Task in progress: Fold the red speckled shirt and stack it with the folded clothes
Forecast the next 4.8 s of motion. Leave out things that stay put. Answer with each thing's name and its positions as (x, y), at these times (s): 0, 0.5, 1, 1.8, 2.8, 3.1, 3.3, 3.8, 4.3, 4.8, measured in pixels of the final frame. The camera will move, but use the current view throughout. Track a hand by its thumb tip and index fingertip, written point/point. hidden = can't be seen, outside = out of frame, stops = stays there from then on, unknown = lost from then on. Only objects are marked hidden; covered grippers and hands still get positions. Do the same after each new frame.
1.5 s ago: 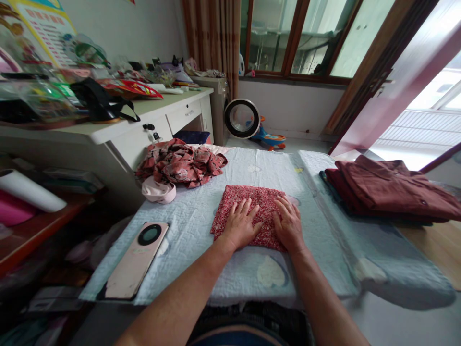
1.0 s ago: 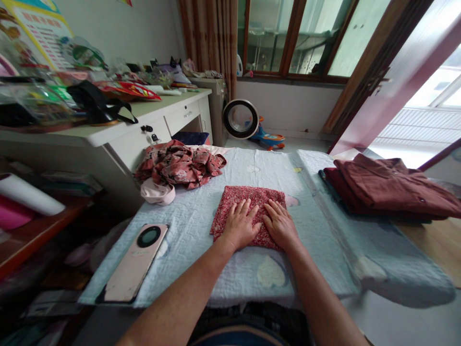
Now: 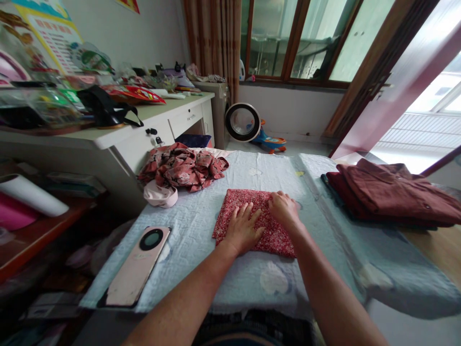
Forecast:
left hand: (263, 228)/(260, 210) (264, 228)/(260, 209) (263, 228)/(260, 209) (264, 228)/(260, 211) (251, 204)/(250, 197) (241, 199)/(241, 192) (234, 198)/(229, 192) (232, 199)/(227, 194) (233, 199)/(232, 195) (235, 202)/(230, 189)
right hand: (272, 201)/(269, 201) (264, 206)/(260, 197) (264, 206)/(269, 196) (271, 202)/(282, 195) (276, 202)/(283, 194) (276, 202)/(283, 194) (278, 201)/(286, 195) (277, 202)/(284, 203) (277, 202)/(279, 201) (277, 201)/(279, 197)

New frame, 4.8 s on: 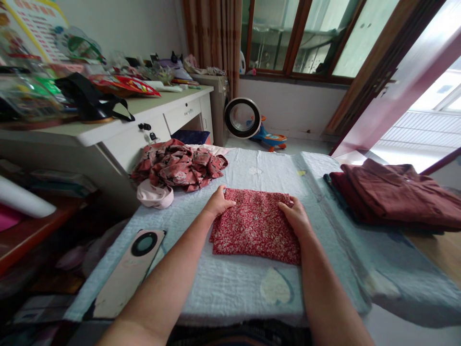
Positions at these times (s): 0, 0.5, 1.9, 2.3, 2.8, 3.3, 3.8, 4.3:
red speckled shirt: (256, 224) (257, 225) (272, 202) (264, 220) (262, 228) stops
left hand: (234, 203)/(229, 189) (233, 205)/(235, 200) (243, 196)/(243, 192) (224, 229)/(232, 229) (250, 243)/(256, 236) (240, 243)/(245, 244) (224, 230)/(217, 219) (229, 231)/(224, 234)

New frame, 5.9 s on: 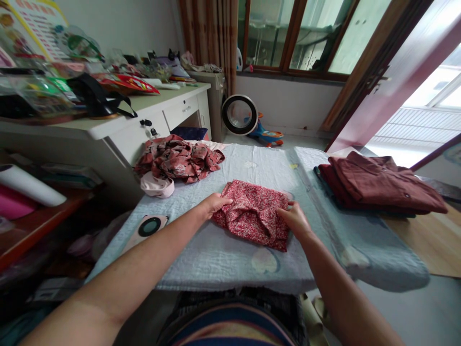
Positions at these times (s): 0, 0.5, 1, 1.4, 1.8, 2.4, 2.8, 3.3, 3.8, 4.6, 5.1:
left hand: (235, 203)/(235, 202) (233, 205)/(235, 198) (229, 190)/(234, 187) (229, 185)/(233, 181) (213, 205)/(208, 196) (226, 231)/(224, 229) (238, 234)/(236, 224) (243, 233)/(241, 233) (219, 203)/(218, 203) (229, 212)/(228, 213) (234, 201)/(233, 193)
right hand: (275, 209)/(280, 204) (274, 205)/(275, 205) (275, 215)/(278, 211) (263, 231)/(266, 231) (284, 233)/(285, 232) (247, 185)/(244, 180) (240, 188)/(239, 184) (241, 185)/(241, 186) (262, 185)/(265, 189) (271, 205)/(272, 209) (267, 199)/(265, 199)

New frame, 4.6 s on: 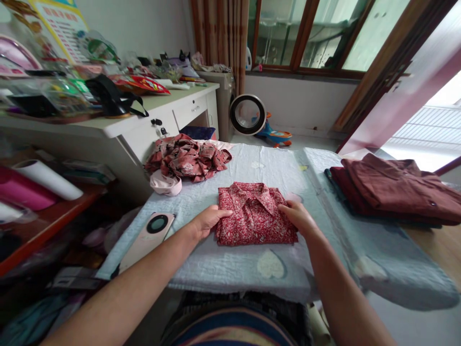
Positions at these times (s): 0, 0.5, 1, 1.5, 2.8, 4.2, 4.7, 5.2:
left hand: (235, 214)/(234, 214) (241, 202)/(239, 194) (232, 205)/(227, 192) (229, 219)/(233, 206) (261, 198)/(263, 194) (269, 204)/(271, 198) (247, 204)/(246, 192) (260, 219)/(261, 206)
right hand: (279, 207)/(280, 212) (275, 201)/(272, 201) (281, 209)/(284, 201) unknown

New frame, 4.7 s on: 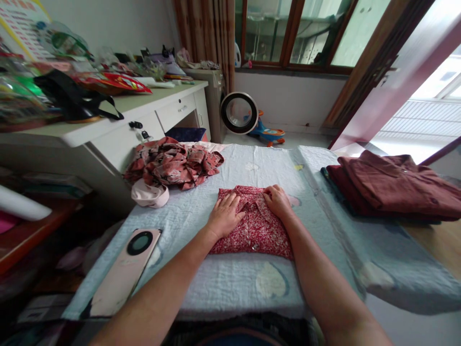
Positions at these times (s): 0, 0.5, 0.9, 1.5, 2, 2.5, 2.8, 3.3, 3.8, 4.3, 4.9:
left hand: (242, 212)/(240, 198) (257, 228)/(257, 213) (255, 230)/(257, 218) (220, 197)/(224, 192) (223, 193)/(224, 194) (224, 193)/(224, 196) (224, 192)/(223, 195) (222, 191)/(221, 192) (232, 202)/(234, 198) (239, 204)/(230, 191) (268, 235)/(274, 216)
right hand: (264, 194)/(262, 195) (268, 209)/(263, 197) (264, 214)/(263, 202) (277, 198)/(276, 200) (282, 195)/(280, 198) (278, 196)/(277, 197) (279, 197)/(278, 199) (280, 196)/(283, 197) (275, 202)/(270, 199) (275, 202)/(272, 195) (280, 199)/(274, 198)

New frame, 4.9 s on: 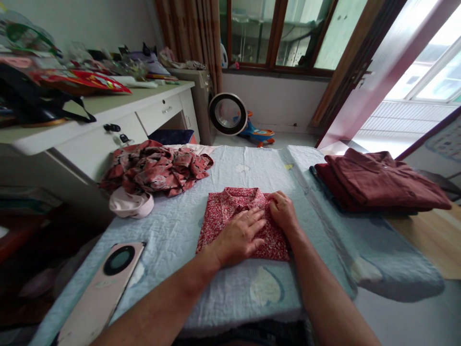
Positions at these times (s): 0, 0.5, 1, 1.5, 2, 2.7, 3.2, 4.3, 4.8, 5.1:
left hand: (261, 238)/(266, 218) (266, 247)/(268, 223) stops
right hand: (272, 200)/(266, 199) (271, 201)/(267, 198) (269, 199)/(268, 193) (272, 197)/(275, 203) (273, 196)/(274, 199) stops

